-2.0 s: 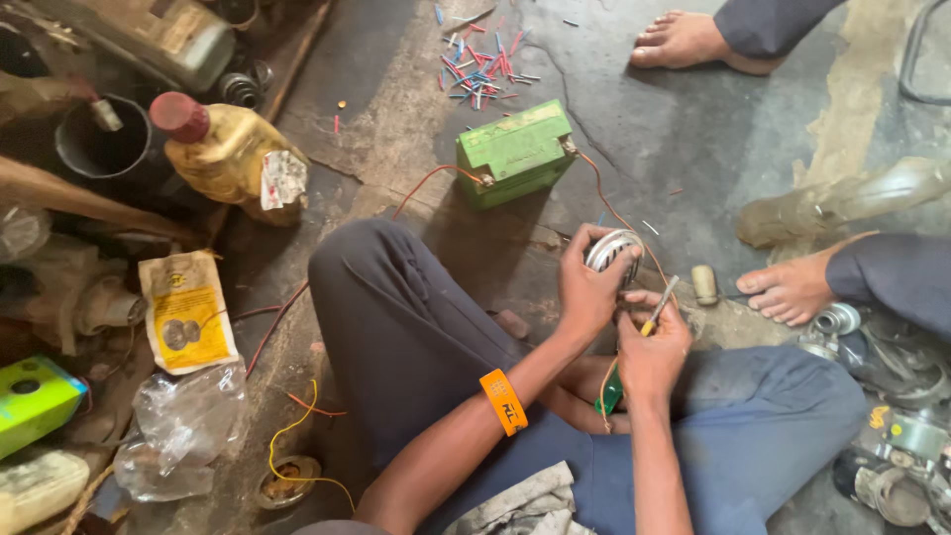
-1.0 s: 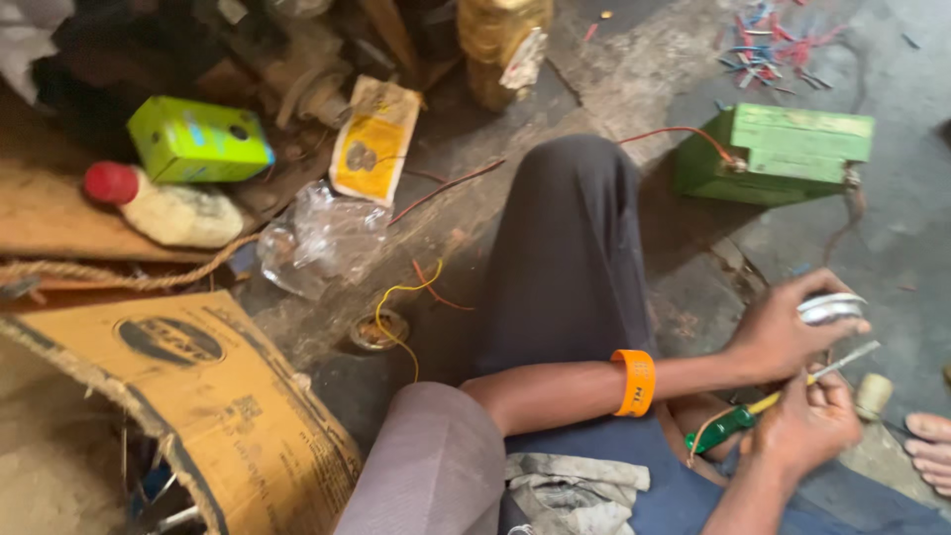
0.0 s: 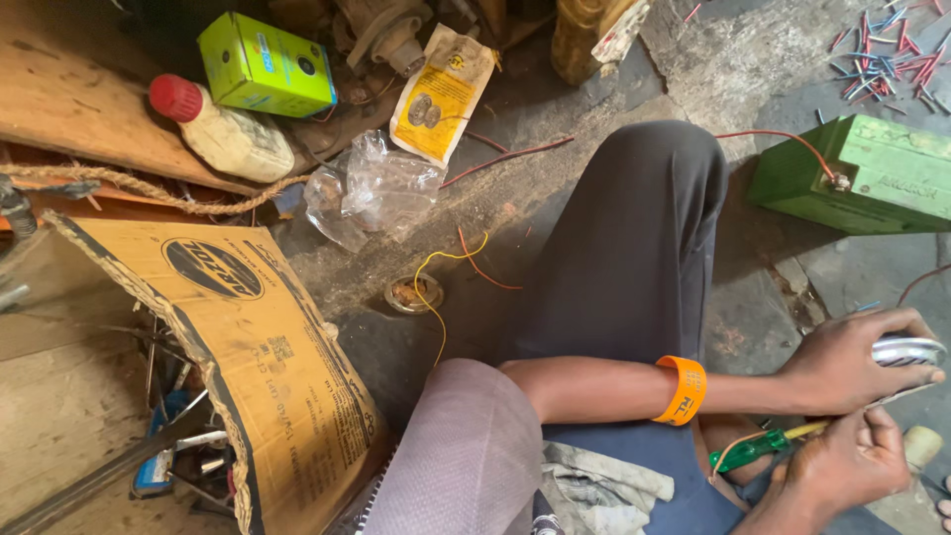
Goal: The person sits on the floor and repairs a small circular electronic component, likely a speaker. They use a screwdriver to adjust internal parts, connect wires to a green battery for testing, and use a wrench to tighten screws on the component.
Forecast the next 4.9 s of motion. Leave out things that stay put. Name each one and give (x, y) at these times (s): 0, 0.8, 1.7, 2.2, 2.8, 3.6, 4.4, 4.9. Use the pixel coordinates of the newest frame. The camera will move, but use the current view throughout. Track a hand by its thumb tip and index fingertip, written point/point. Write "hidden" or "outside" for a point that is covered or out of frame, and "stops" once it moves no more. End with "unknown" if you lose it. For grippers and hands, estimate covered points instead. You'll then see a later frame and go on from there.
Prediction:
round slotted metal horn grille: (905, 346) (908, 357) (881, 338) (876, 329) (875, 401) outside (873, 409) (777, 332)
black round horn body: (905, 361) (910, 370) (889, 363) (882, 352) (880, 427) outside (882, 423) hidden
green and yellow screwdriver: (805, 429) (793, 437) (815, 420) (775, 418) (838, 417) (845, 431) (810, 410) (810, 410)
orange battery lead wire: (901, 300) (902, 308) (909, 377) (892, 418) (893, 445) (929, 444) (913, 458) (913, 458)
left hand: (936, 378)/(911, 358) (937, 387)/(908, 364) (909, 354)/(878, 335) (895, 328)/(874, 312) (906, 412)/(889, 391) outside/(917, 386) outside/(762, 512) (736, 532)/(801, 520)
right hand: (850, 403)/(856, 399) (838, 401)/(854, 402) (829, 394)/(861, 398) (826, 394)/(840, 383) (888, 426)/(867, 402) outside/(916, 466) (876, 417)/(866, 400) (869, 438)/(908, 430)

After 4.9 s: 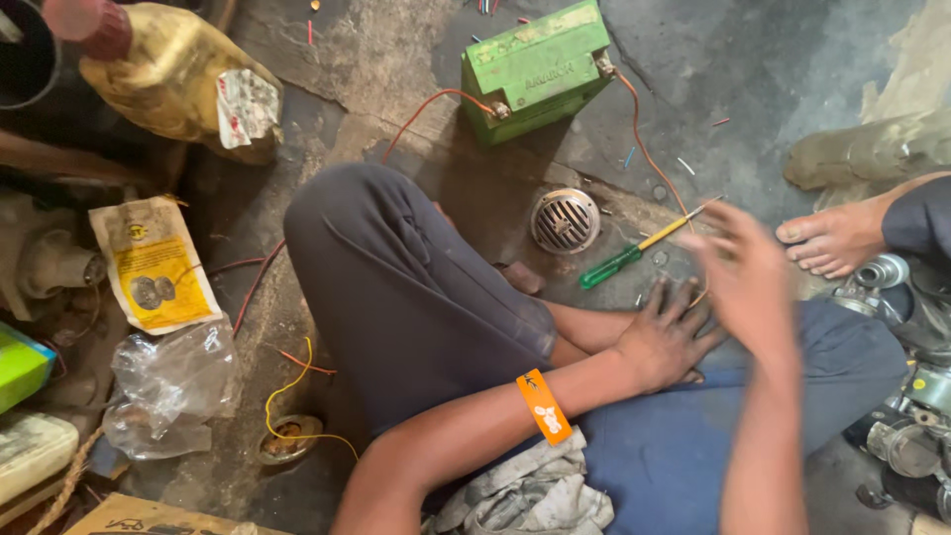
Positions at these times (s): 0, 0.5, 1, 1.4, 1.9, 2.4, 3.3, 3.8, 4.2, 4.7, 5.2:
round slotted metal horn grille: (565, 221) (565, 221) (565, 221) (587, 229) (566, 206) (521, 201) (489, 198) stops
black round horn body: hidden hidden hidden hidden (604, 238) (604, 238) (595, 231) (601, 230) (602, 228) (610, 223) (658, 214)
grey metal diaphragm disc: hidden hidden hidden hidden hidden (583, 242) (578, 231) (579, 228) (580, 225) (582, 225) (616, 222)
left hand: (690, 378)/(722, 326) (722, 391)/(776, 316) (707, 373)/(733, 355) (582, 260)/(580, 172) (569, 251)/(556, 164) (529, 233)/(519, 166) (552, 228)/(550, 210) (574, 222)/(588, 185) (553, 214)/(564, 201) (592, 209)/(567, 198) (643, 178)/(633, 206)
right hand: (690, 246)/(712, 211) (786, 372)/(836, 400) (807, 357)/(855, 348) (850, 377)/(851, 390) (664, 243)/(658, 231) (611, 240)/(625, 206) (598, 245)/(611, 226) (598, 251)/(603, 220) (610, 238)/(615, 218) (606, 235)/(606, 227) (662, 221)/(657, 207)

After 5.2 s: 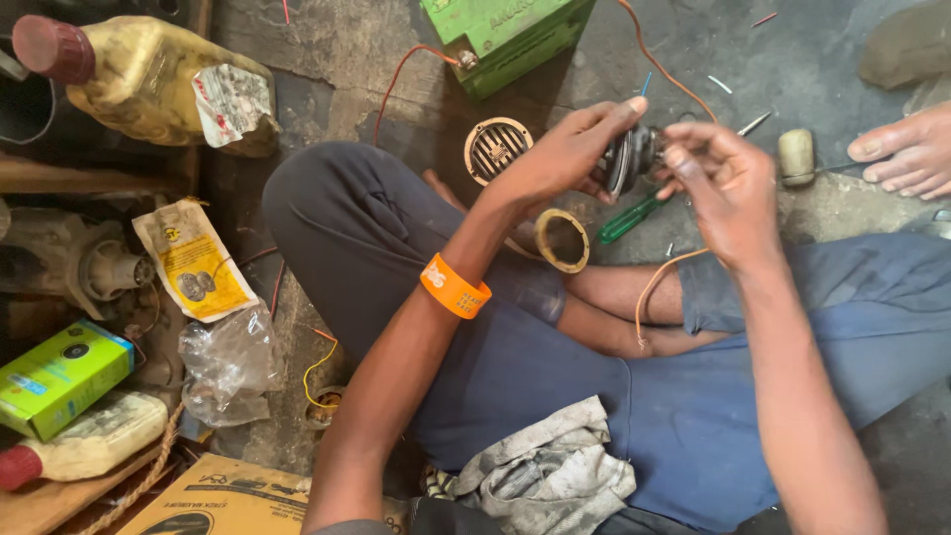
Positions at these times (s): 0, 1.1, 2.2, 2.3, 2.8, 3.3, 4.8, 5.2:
black round horn body: (636, 158) (748, 176) (330, 68) (344, 36) (346, 44) (345, 68) (388, 75) (399, 68)
grey metal diaphragm disc: (620, 160) hidden (550, 163) stops
orange battery lead wire: (712, 119) (712, 119) (712, 119) (723, 127) (759, 118) (715, 137) (716, 126) (723, 138)
left hand: (636, 105)/(639, 138) (649, 109)/(639, 136) (396, 23)/outside (397, 18)/outside (404, 27)/outside outside (425, 114)/outside (400, 116)/outside
right hand: (670, 155)/(665, 136) (792, 154)/(746, 130) (710, 177)/(755, 150) (711, 192)/(747, 174) (793, 150)/(776, 142) (600, 259)/(577, 223) (678, 181)/(685, 188) (652, 196)/(659, 192)

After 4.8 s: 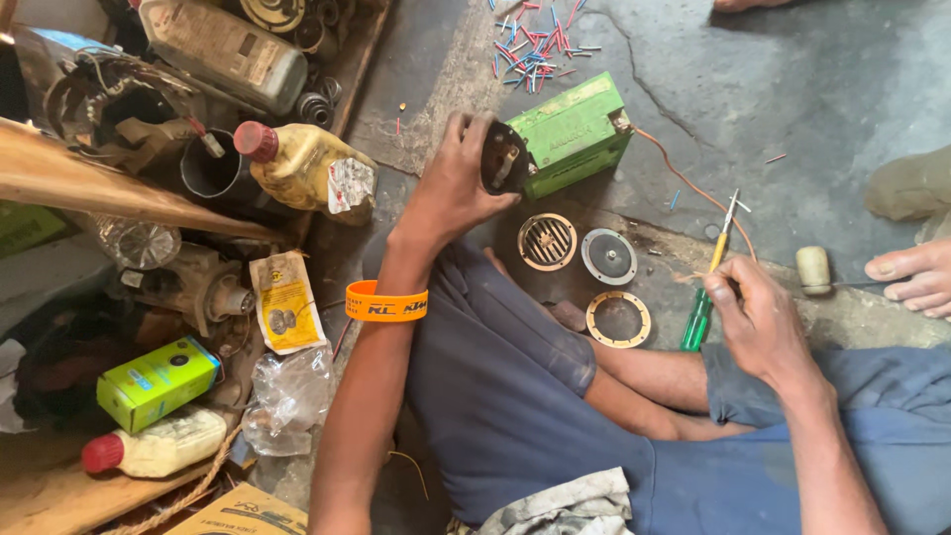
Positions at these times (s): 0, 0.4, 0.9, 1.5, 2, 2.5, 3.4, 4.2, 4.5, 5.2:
orange battery lead wire: (746, 238) (752, 247) (761, 257) (721, 229) (713, 218) (711, 219) (712, 223) stops
left hand: (512, 199)/(490, 109) (492, 199)/(526, 124) (519, 201)/(532, 130) (502, 180)/(523, 103) (496, 185)/(527, 103) (496, 186)/(527, 101) (498, 185)/(529, 103) (508, 183)/(531, 100) (509, 182)/(531, 100) (509, 183)/(540, 105)
right hand: (712, 275)/(720, 285) (689, 285)/(697, 286) (690, 291)/(694, 292) (621, 171)/(622, 164) (572, 151)/(578, 148) (567, 160)/(573, 156) (570, 156)/(577, 152) (588, 166)/(586, 156) (590, 164)/(589, 160) (565, 158)/(567, 152)

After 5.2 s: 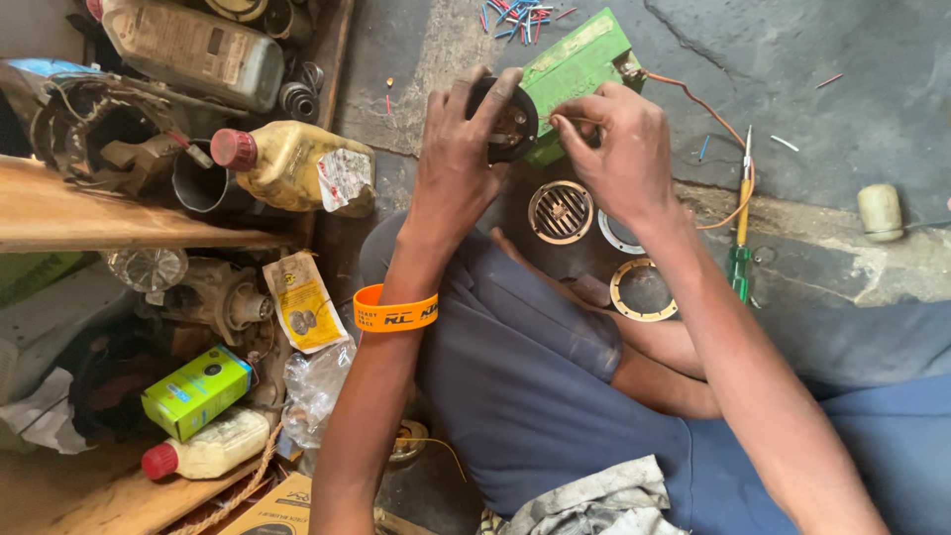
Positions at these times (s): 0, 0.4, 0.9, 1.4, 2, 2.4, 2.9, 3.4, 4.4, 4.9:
orange battery lead wire: (753, 174) (758, 173) (760, 178) (762, 177) (769, 180) (782, 184) (786, 185) (783, 185) (796, 177) (797, 179)
left hand: (500, 160)/(514, 66) (500, 163)/(514, 67) (502, 155)/(515, 69) (501, 156)/(512, 69) (505, 160)/(504, 55) (510, 159)/(494, 58) (518, 167)/(474, 78) (506, 164)/(491, 67) (501, 159)/(509, 71) (504, 156)/(513, 69)
right hand: (558, 121)/(559, 113) (553, 123)/(555, 115) (554, 123)/(555, 115) (560, 124)/(561, 115) (599, 129)/(598, 120) (614, 126)/(614, 117) (628, 120)/(628, 115) (617, 125)/(619, 118) (571, 132)/(576, 123) (566, 132)/(573, 125)

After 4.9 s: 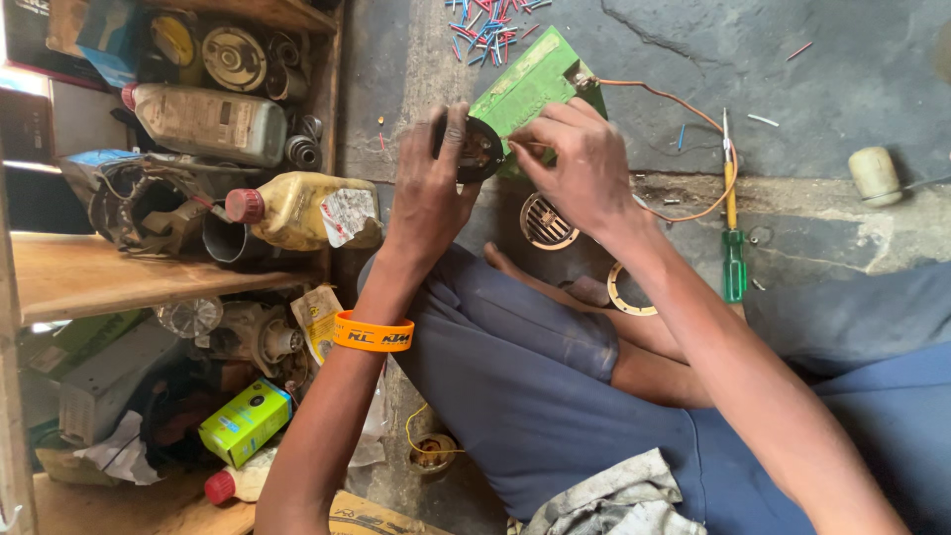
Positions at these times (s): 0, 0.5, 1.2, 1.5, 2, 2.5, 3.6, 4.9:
black round horn body: (470, 150) (468, 150) (446, 139) (505, 156) (629, 218) (525, 173) outside (495, 9)
orange battery lead wire: (736, 160) (736, 157) (702, 155) (711, 133) (725, 98) (725, 98) (709, 168) (646, 180)
red-orange battery lead wire: hidden hidden (376, 203) (376, 203) (376, 203) (376, 203) hidden (467, 295)
left hand: (472, 177)/(457, 100) (471, 178)/(454, 102) (478, 171)/(410, 93) (547, 202)/(489, 112) (646, 251)/(610, 156) (541, 179)/(522, 126) (523, 54)/outside (515, 54)/(485, 5)
right hand: (515, 149)/(519, 141) (520, 144)/(523, 138) (577, 137)/(570, 129) (648, 131)/(637, 128) (662, 184)/(632, 193) (624, 288)/(616, 259) (646, 243)/(637, 223) (570, 267)/(575, 267)

